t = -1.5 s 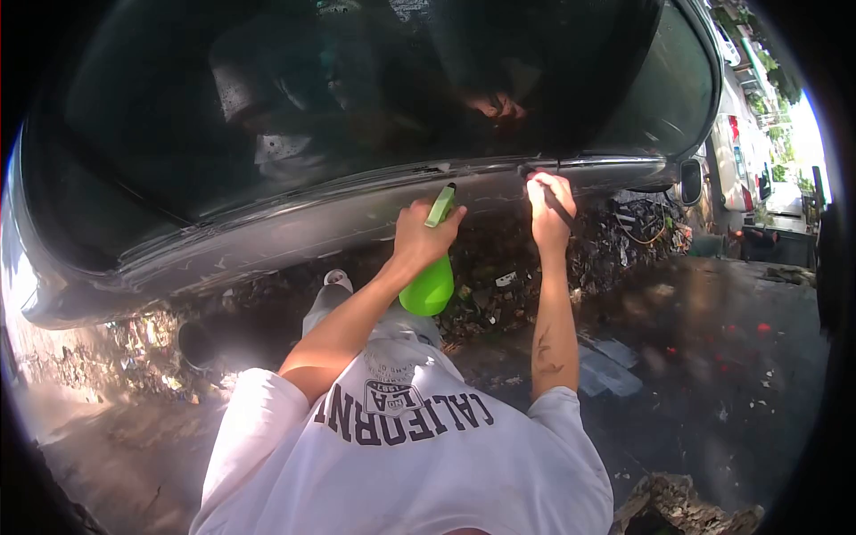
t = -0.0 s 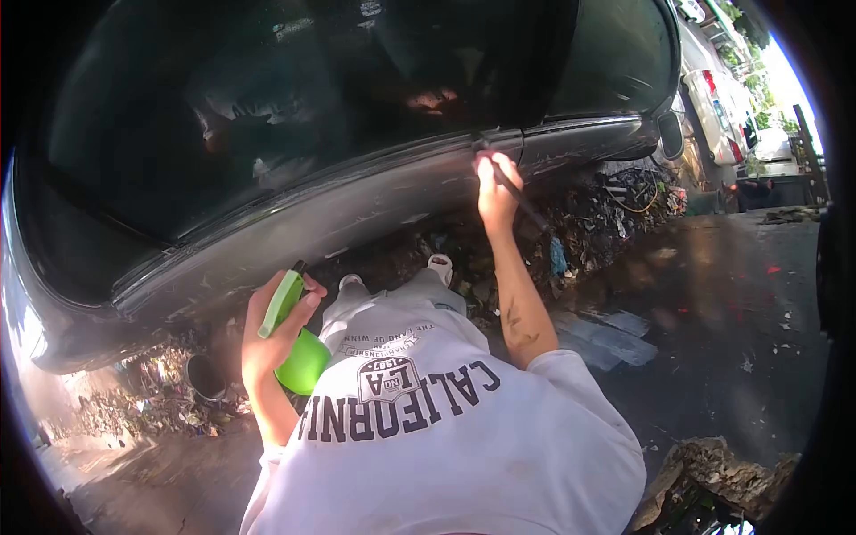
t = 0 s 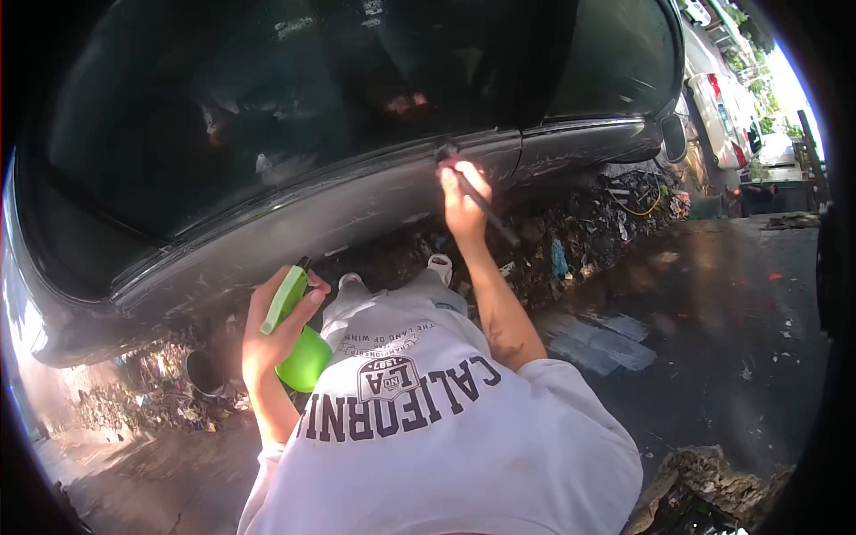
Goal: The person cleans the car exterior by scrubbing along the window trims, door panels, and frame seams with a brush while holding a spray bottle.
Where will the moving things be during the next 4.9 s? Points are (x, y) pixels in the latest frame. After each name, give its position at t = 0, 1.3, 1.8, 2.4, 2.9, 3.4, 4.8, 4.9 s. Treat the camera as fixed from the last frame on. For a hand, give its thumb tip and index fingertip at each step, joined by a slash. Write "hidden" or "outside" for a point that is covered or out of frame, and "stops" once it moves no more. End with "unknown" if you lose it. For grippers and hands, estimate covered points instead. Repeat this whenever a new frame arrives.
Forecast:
green spray bottle: (300, 345) (471, 339) (490, 326) (474, 339) (480, 323) (360, 362) (431, 307) (485, 286)
black detailing brush with red collar: (476, 197) (552, 169) (522, 180) (567, 164) (507, 192) (458, 204) (566, 163) (591, 158)
left hand: (319, 290)/(315, 282) (488, 284)/(475, 279) (514, 282)/(499, 276) (494, 286)/(478, 279) (505, 277)/(492, 270) (384, 307)/(376, 303) (455, 268)/(446, 263) (500, 253)/(492, 250)
right hand: (440, 172)/(443, 169) (524, 143)/(532, 137) (495, 154)/(503, 145) (562, 141)/(561, 136) (501, 160)/(499, 154) (452, 170)/(446, 164) (568, 142)/(565, 134) (591, 140)/(589, 131)

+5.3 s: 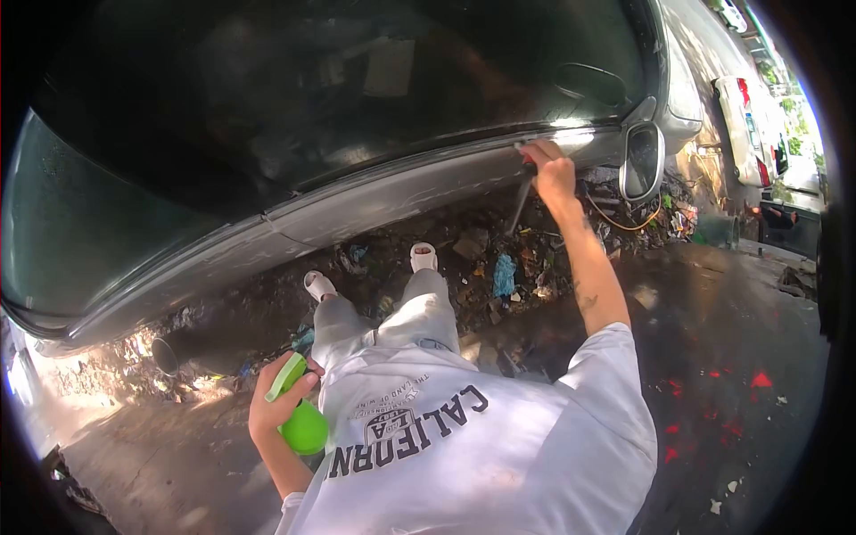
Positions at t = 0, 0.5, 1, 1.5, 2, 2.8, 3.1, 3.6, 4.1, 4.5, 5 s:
green spray bottle: (301, 415) (340, 409) (343, 415) (289, 436) (211, 439) hidden hidden hidden hidden hidden hidden
black detailing brush with red collar: (523, 187) (545, 181) (373, 243) (278, 281) (285, 285) hidden hidden hidden hidden hidden hidden
left hand: (315, 377)/(315, 369) (368, 365)/(362, 359) (379, 368)/(371, 362) (307, 399)/(306, 390) (183, 398)/(187, 385) unknown
right hand: (529, 175)/(522, 148) (549, 165)/(549, 143) (376, 210)/(377, 202) (291, 237)/(284, 233) (245, 293)/(244, 275) unknown

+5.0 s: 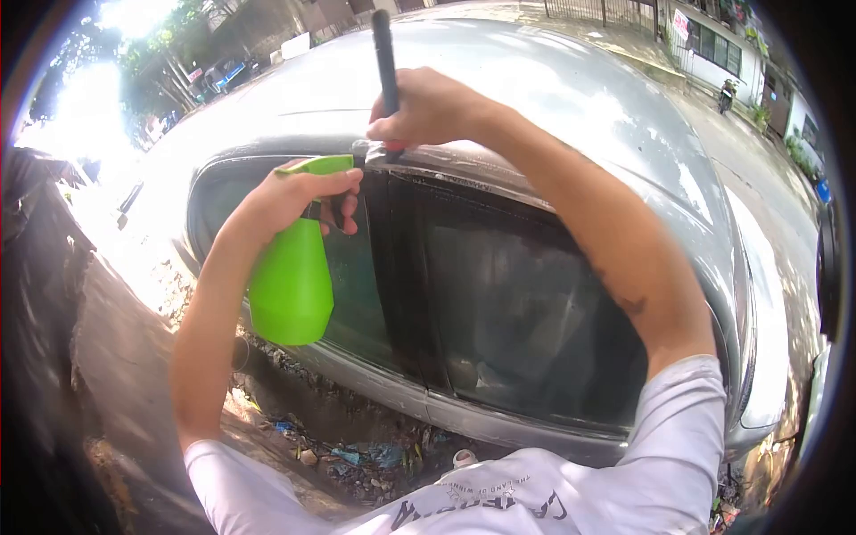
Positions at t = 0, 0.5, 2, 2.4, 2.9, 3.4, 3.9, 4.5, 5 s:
green spray bottle: (293, 265) (388, 259) (712, 400) (716, 411) (710, 400) (595, 438) (578, 465) (703, 490) (718, 494)
black detailing brush with red collar: (388, 88) (743, 261) (765, 364) (719, 294) (737, 301) (748, 270) (763, 377) (728, 443) (722, 454)
left hand: (359, 169)/(352, 191) (503, 198)/(476, 215) (721, 346)/(708, 354) (725, 350)/(707, 353) (728, 321)/(711, 337) (639, 349)/(617, 352) (623, 419)/(612, 411) (724, 458)/(708, 449) (732, 456)/(721, 456)
right hand: (368, 136)/(379, 132) (701, 260)/(700, 266) (752, 363)/(748, 362) (720, 308)/(716, 304) (732, 317)/(726, 310) (724, 284)/(714, 278) (740, 366)/(738, 361) (724, 424)/(730, 422) (724, 429)/(730, 428)

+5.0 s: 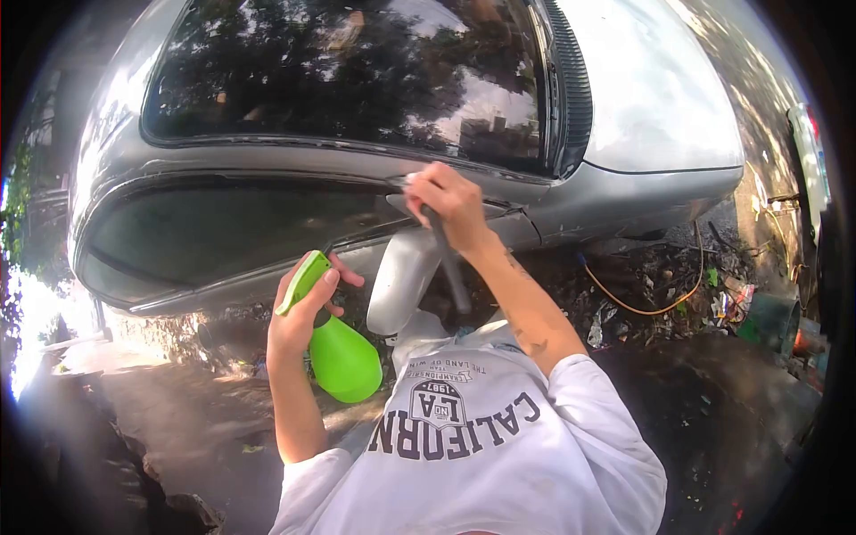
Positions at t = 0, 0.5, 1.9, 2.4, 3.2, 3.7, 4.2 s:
green spray bottle: (337, 344) (302, 312) (327, 389) (486, 403) (481, 398) (469, 388) (475, 389)
black detailing brush with red collar: (441, 245) (455, 241) (129, 87) (133, 118) (148, 154) (113, 107) (152, 112)
left hand: (335, 270)/(342, 267) (263, 228)/(275, 230) (284, 360)/(291, 359) (491, 390)/(488, 395) (449, 378)/(445, 385) (441, 370)/(437, 374) (446, 372)/(443, 376)
right hand: (416, 202)/(414, 198) (414, 197)/(414, 195) (139, 112)/(130, 112) (138, 126)/(130, 130) (141, 139)/(129, 147) (136, 134)/(128, 136) (142, 125)/(132, 137)

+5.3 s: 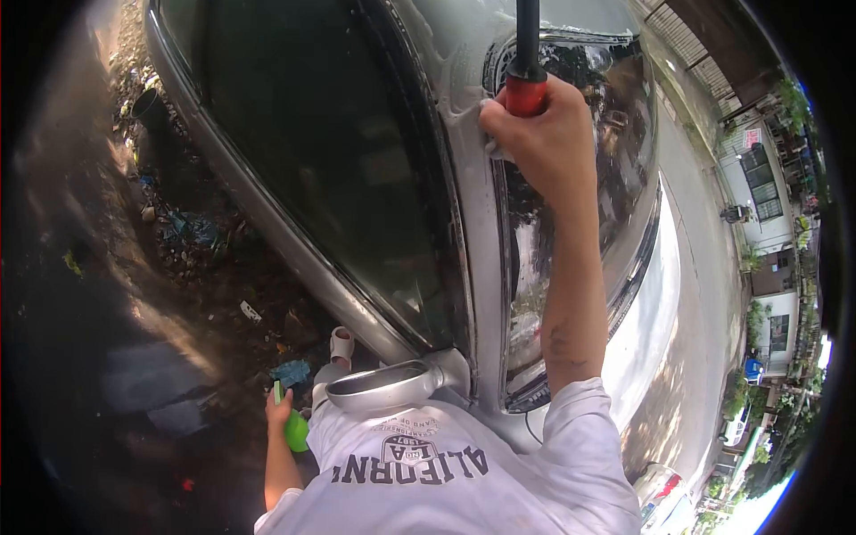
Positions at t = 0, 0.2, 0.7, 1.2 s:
green spray bottle: (293, 424) (283, 417) (439, 401) (454, 423)
black detailing brush with red collar: (527, 64) (528, 99) (484, 442) (519, 467)
left hand: (288, 389)/(278, 382) (276, 381)/(267, 373) (495, 412)/(440, 289) (478, 268)/(450, 291)
right hand: (487, 113)/(503, 114) (496, 160)/(511, 159) (425, 447)/(413, 418) (466, 460)/(458, 424)

